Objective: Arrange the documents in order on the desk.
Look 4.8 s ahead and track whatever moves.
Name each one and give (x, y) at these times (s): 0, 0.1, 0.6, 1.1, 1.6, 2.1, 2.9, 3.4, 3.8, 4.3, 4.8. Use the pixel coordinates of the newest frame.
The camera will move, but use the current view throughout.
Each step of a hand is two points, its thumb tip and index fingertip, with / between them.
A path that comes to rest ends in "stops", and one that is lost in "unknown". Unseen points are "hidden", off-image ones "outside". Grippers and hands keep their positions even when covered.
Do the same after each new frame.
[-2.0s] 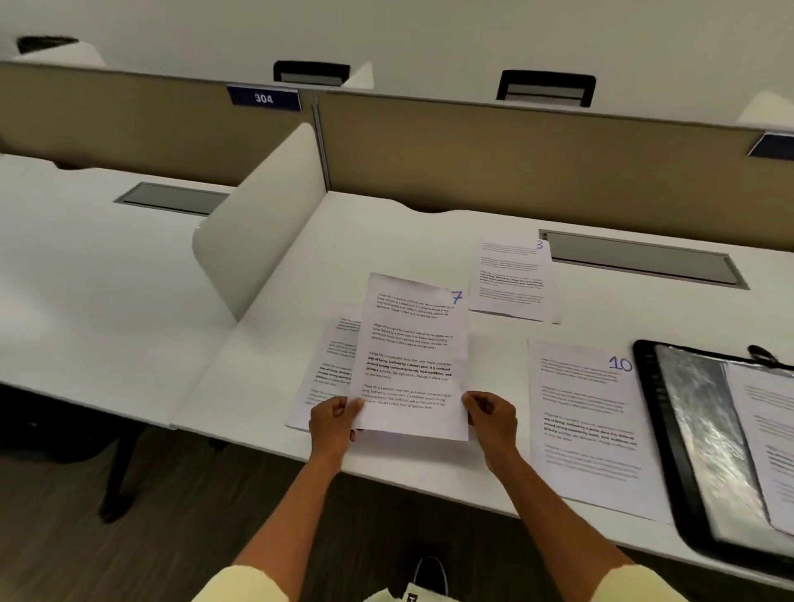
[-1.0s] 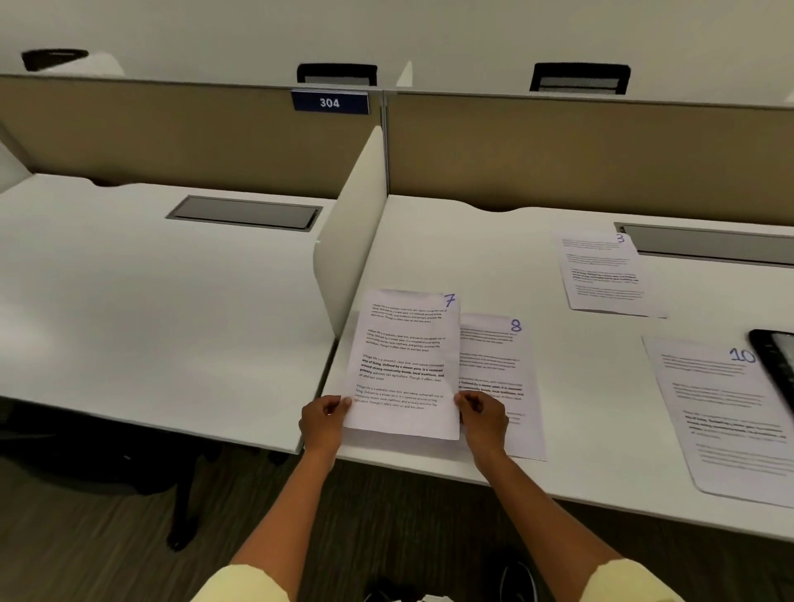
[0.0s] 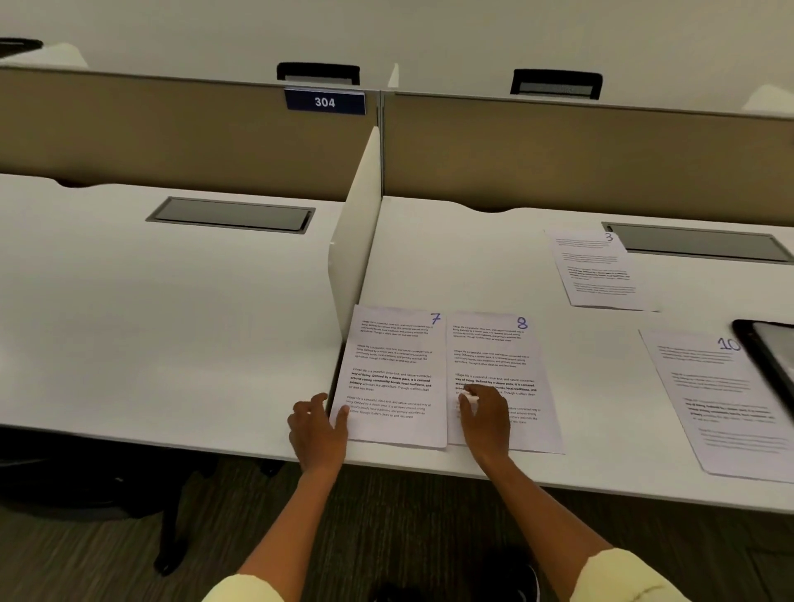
left hand: (345, 407)/(325, 397) (370, 412)/(350, 388) (413, 439)/(394, 394) (415, 434)/(396, 390) (428, 423)/(406, 377) (501, 442)/(479, 391) (772, 504)/(732, 440) outside outside outside outside
right hand: (463, 397)/(466, 387) (462, 402)/(473, 386) (465, 421)/(483, 393) (467, 422)/(486, 394) (476, 408)/(500, 377) (545, 432)/(576, 401) outside outside outside outside outside

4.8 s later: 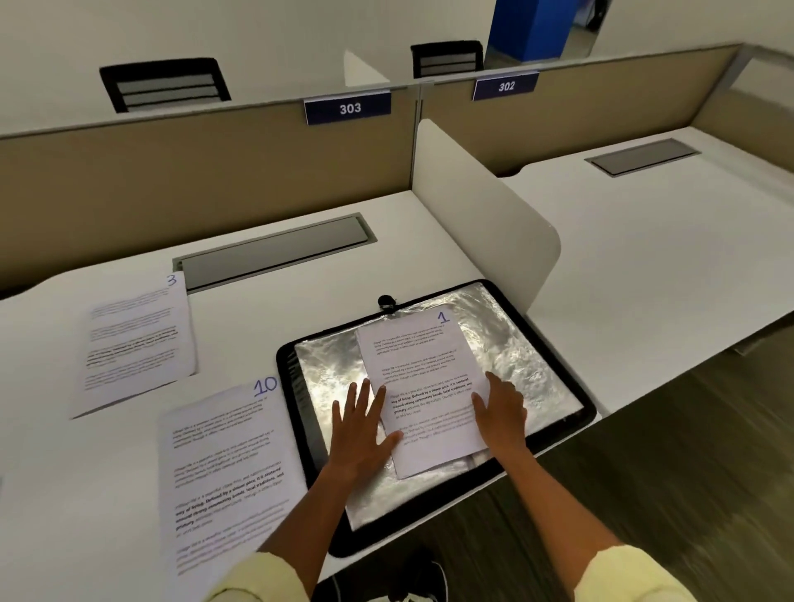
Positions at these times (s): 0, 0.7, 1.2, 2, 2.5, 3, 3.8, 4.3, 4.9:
printed sheet numbered 1: (424, 389) (441, 364) (368, 360) (88, 472) outside outside outside outside outside
left hand: (400, 430)/(378, 384) (408, 419)/(380, 386) (334, 422)/(324, 421) outside outside outside outside outside outside
right hand: (476, 394)/(489, 374) (503, 376)/(501, 378) (426, 378)/(429, 378) (152, 502)/(168, 485) (33, 495)/(46, 476) outside outside outside outside

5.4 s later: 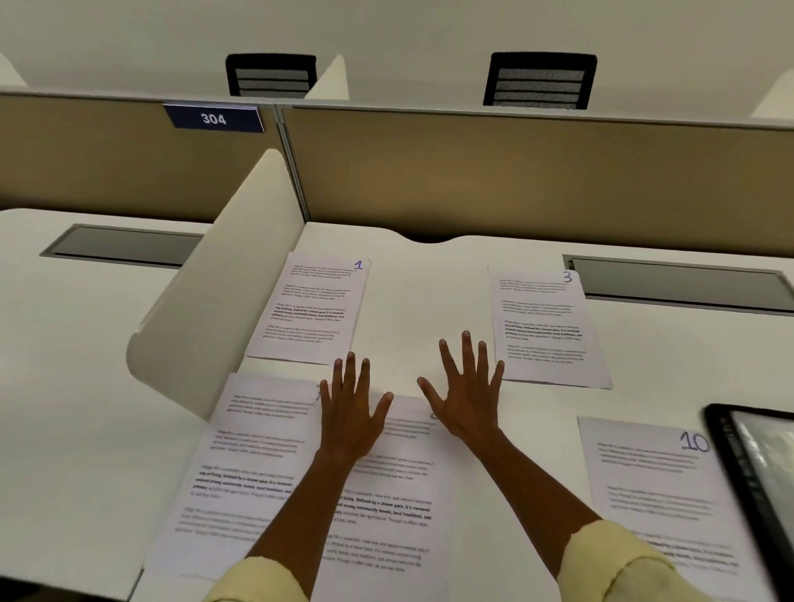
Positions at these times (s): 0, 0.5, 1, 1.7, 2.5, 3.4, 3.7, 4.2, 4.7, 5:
left hand: (387, 392)/(362, 359) (459, 444)/(428, 399) (539, 569)/(490, 498) outside outside outside outside outside outside/(772, 389) (784, 397)/(772, 397)
right hand: (423, 377)/(448, 342) (489, 423)/(518, 380) (573, 556)/(604, 492) outside outside outside outside outside outside outside

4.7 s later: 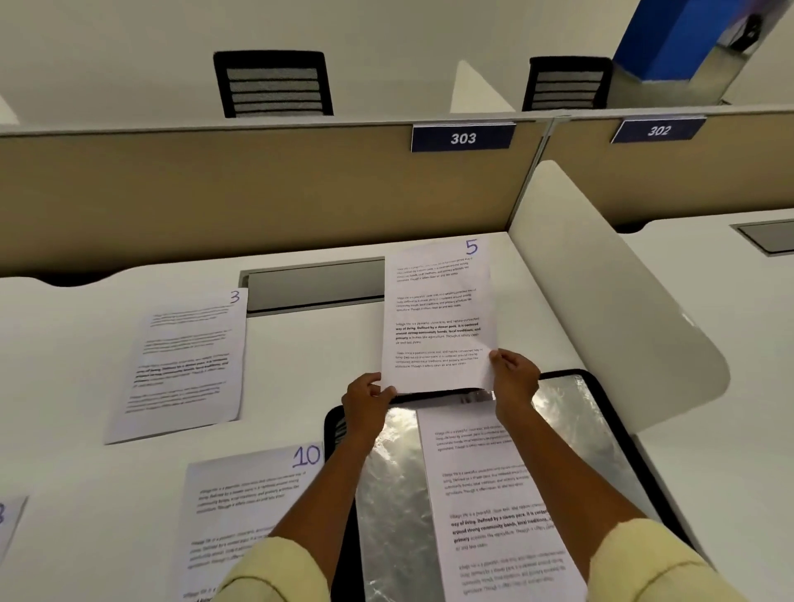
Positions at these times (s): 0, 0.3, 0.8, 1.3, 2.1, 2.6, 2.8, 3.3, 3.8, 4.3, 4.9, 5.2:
printed sheet numbered 5: (438, 317) (429, 328) stops
printed sheet numbered 4: (490, 503) (490, 503) (490, 503) (490, 503) (490, 503) (486, 486) (488, 484) (510, 463) (453, 434) (368, 388) (316, 354) (311, 343)
left hand: (397, 390)/(382, 378) (390, 384)/(383, 385) (379, 387)/(377, 401) (403, 398)/(393, 394) (441, 502)/(431, 500) (463, 559)/(448, 542) (465, 568)/(451, 551) (481, 553)/(453, 533) (422, 531)/(413, 526) (317, 447)/(306, 444) (268, 391)/(258, 393) (266, 378)/(255, 379)
right hand: (494, 353)/(494, 353) (483, 346)/(484, 347) (473, 352)/(484, 345) (501, 374)/(511, 358) (549, 480)/(564, 457) (577, 533)/(584, 533) (589, 528)/(593, 539) (612, 505)/(607, 506) (532, 459)/(529, 454) (426, 416)/(431, 399) (369, 369)/(371, 364) (360, 366)/(366, 357)

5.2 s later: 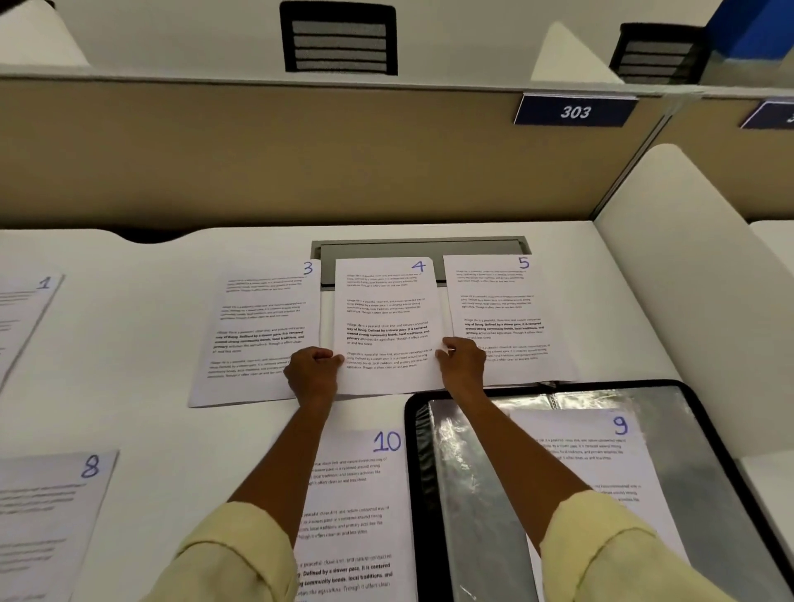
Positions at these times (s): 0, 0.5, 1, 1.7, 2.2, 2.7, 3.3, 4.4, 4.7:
printed sheet numbered 9: (595, 478) (595, 478) (595, 478) (595, 478) (593, 521) (609, 504) (478, 513) (177, 584) (175, 581)
left hand: (345, 357)/(333, 356) (344, 369)/(331, 368) (441, 433)/(446, 451) (534, 548)/(542, 568) (545, 568)/(547, 568) (568, 559)/(534, 534) (422, 568)/(416, 584) outside outside
right hand: (440, 353)/(444, 343) (454, 362)/(462, 346) (557, 427)/(561, 408) (659, 536)/(677, 510) (694, 553)/(692, 554) (705, 541)/(700, 538) (556, 542)/(554, 538) (246, 600)/(248, 592) (245, 598)/(252, 587)

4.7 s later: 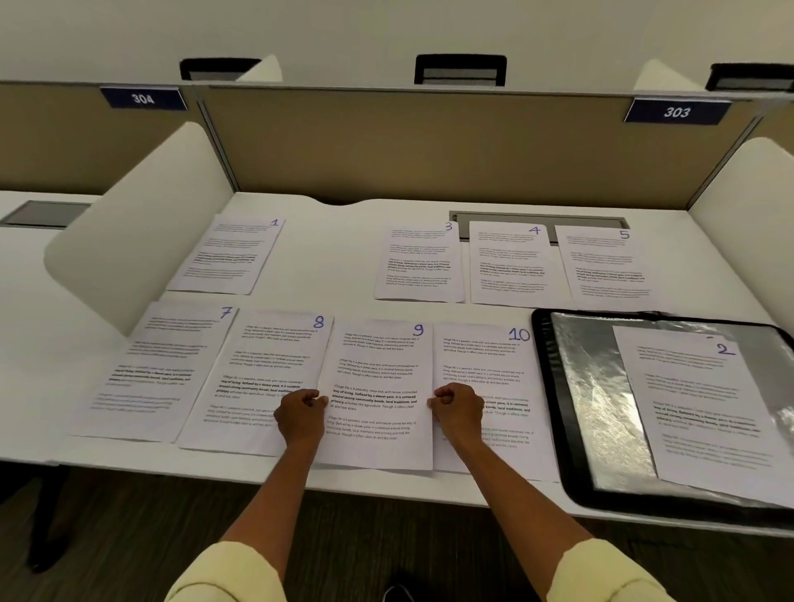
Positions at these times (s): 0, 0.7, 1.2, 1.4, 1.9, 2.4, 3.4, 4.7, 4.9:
printed sheet numbered 2: (702, 410) (702, 410) (702, 410) (702, 410) (702, 410) (702, 410) (686, 383) (373, 330) (353, 314)
left hand: (327, 400)/(317, 396) (321, 387)/(313, 384) (447, 401)/(421, 364) (490, 410)/(462, 368) (616, 424)/(582, 376) (687, 445)/(639, 396) (640, 422)/(609, 397) (324, 391)/(325, 395) (301, 364)/(304, 367)
right hand: (429, 403)/(433, 398) (436, 393)/(441, 393) (496, 404)/(518, 374) (531, 416)/(558, 380) (665, 427)/(683, 395) (749, 442)/(776, 424) (753, 428)/(748, 437) (421, 378)/(430, 364) (396, 354)/(404, 347)

